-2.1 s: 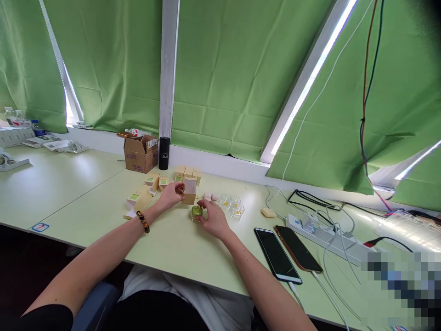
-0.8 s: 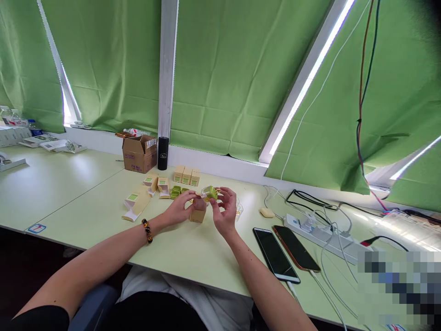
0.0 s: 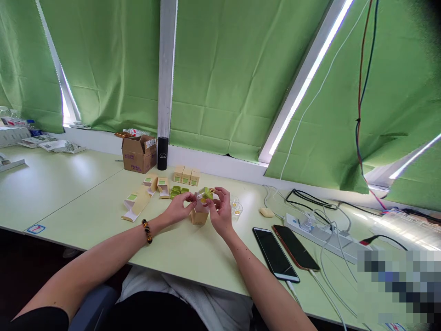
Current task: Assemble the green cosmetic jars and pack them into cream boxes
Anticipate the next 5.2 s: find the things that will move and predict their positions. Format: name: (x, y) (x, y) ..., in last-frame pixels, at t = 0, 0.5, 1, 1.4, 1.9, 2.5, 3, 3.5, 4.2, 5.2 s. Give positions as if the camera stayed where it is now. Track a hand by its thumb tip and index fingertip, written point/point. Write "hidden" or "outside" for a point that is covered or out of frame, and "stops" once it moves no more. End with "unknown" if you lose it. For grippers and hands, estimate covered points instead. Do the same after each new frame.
assembled green cosmetic jar: (206, 195) (207, 196) (202, 201) (197, 207) (197, 209) (196, 210) (196, 210) (197, 210) (197, 210) hidden
left hand: (197, 203)/(198, 202) (188, 205)/(200, 196) (187, 205)/(199, 196) (188, 205)/(198, 196) (188, 205)/(198, 196) (187, 206)/(198, 196) (188, 206)/(198, 196) (191, 201)/(198, 195) (196, 204)/(194, 195) (196, 206)/(197, 202)
right hand: (207, 199)/(215, 189) (208, 201)/(213, 191) (204, 206)/(204, 197) (201, 207)/(200, 206) (200, 206)/(199, 207) (199, 207)/(198, 208) (200, 206)/(199, 207) (208, 203)/(210, 197) (204, 205)/(207, 197) (203, 207)/(204, 200)

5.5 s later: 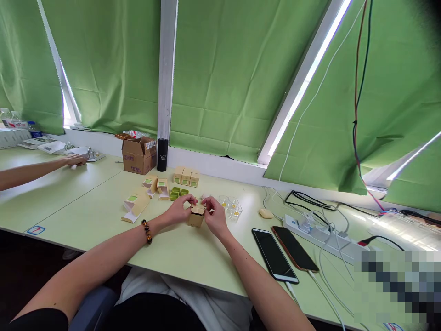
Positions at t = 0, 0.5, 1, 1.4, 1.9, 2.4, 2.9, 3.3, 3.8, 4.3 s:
left hand: (195, 208)/(195, 206) (189, 206)/(195, 202) (192, 209)/(194, 208) (192, 210)/(193, 210) (190, 212)/(192, 213) (189, 205)/(193, 204) (187, 210)/(189, 214) (184, 205)/(190, 203) (186, 208)/(187, 212) (190, 204)/(193, 200)
right hand: (205, 212)/(202, 206) (204, 211)/(203, 210) (203, 212)/(204, 211) (203, 214)/(203, 213) (203, 216)/(203, 216) (203, 219)/(203, 214) (208, 211)/(207, 207) (207, 214)/(206, 205) (208, 211)/(206, 202) (212, 215)/(208, 210)

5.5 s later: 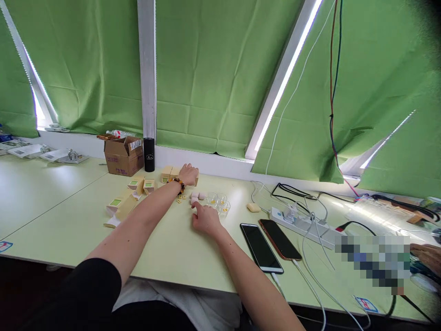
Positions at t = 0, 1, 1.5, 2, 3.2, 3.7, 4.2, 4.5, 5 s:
green square jar shell: (161, 196) (161, 196) (161, 196) (161, 196) (162, 197) (167, 199) (183, 203) stops
left hand: (191, 181)/(196, 176) (205, 190)/(201, 186) (204, 187)/(201, 179) unknown
right hand: (196, 216)/(193, 208) (193, 217)/(192, 208) (193, 218)/(192, 209) (192, 218)/(192, 210) (192, 217)/(191, 211) (191, 217)/(190, 211) (187, 211)/(188, 201) (183, 212)/(185, 199) (182, 209)/(182, 203)

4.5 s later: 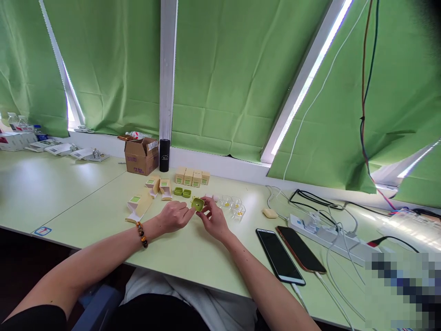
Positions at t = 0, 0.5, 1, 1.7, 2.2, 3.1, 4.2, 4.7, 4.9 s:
green square jar shell: (198, 204) (198, 205) (196, 202) (195, 205) (186, 189) (182, 186) (199, 197) (201, 203) (200, 204)
small gold jar fitting: hidden hidden hidden hidden (194, 203) (195, 204) (209, 202) (204, 203) (204, 205)
left hand: (189, 209)/(190, 212) (188, 208)/(197, 204) (192, 204)/(194, 194) (193, 210)/(198, 197) (187, 195)/(188, 183) (179, 186)/(181, 185) (197, 203)/(197, 192) (201, 210)/(200, 197) (202, 213)/(201, 199)
right hand: (199, 212)/(200, 200) (199, 209)/(197, 204) (201, 205)/(196, 213) (199, 206)/(199, 212) (202, 213)/(196, 209) (200, 210)/(195, 208) (210, 201)/(208, 198) (209, 205)/(204, 203) (208, 207)/(203, 204)

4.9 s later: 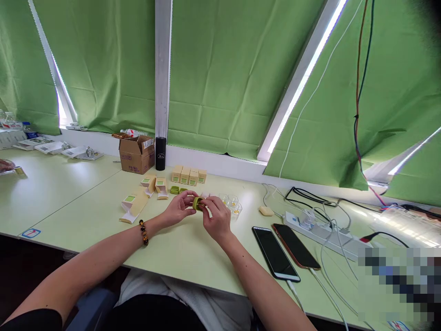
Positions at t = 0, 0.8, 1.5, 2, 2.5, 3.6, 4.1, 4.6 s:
left hand: (198, 211)/(197, 197) (198, 213)/(198, 198) (196, 209)/(196, 194) (197, 206)/(196, 192) (194, 201)/(194, 203) (191, 196)/(191, 197) (196, 208)/(199, 193) (195, 205)/(198, 194)
right hand: (204, 205)/(199, 202) (204, 205)/(198, 203) (204, 206)/(199, 200) (201, 208)/(201, 196) (200, 209)/(200, 198) (202, 206)/(204, 195) (202, 207)/(201, 193) (202, 208)/(196, 201)

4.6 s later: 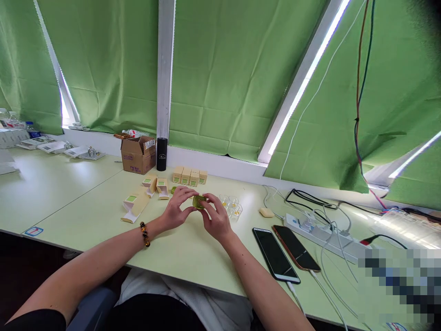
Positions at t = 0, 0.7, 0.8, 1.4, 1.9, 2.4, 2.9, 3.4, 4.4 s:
green square jar shell: (198, 202) (199, 201) (199, 201) (199, 201) (198, 199) (197, 204) (197, 204) (194, 196) (191, 192)
left hand: (196, 206)/(199, 195) (196, 206)/(200, 194) (197, 206)/(199, 194) (197, 206)/(199, 194) (195, 198)/(194, 203) (191, 196)/(193, 208) (195, 208)/(202, 198) (194, 198)/(195, 188) (191, 195)/(191, 184)
right hand: (203, 209)/(197, 201) (203, 209)/(197, 203) (203, 209)/(197, 203) (203, 208)/(198, 200) (204, 209)/(202, 196) (197, 210)/(200, 198) (201, 205)/(203, 196) (211, 205)/(208, 196) (208, 199)/(212, 194)

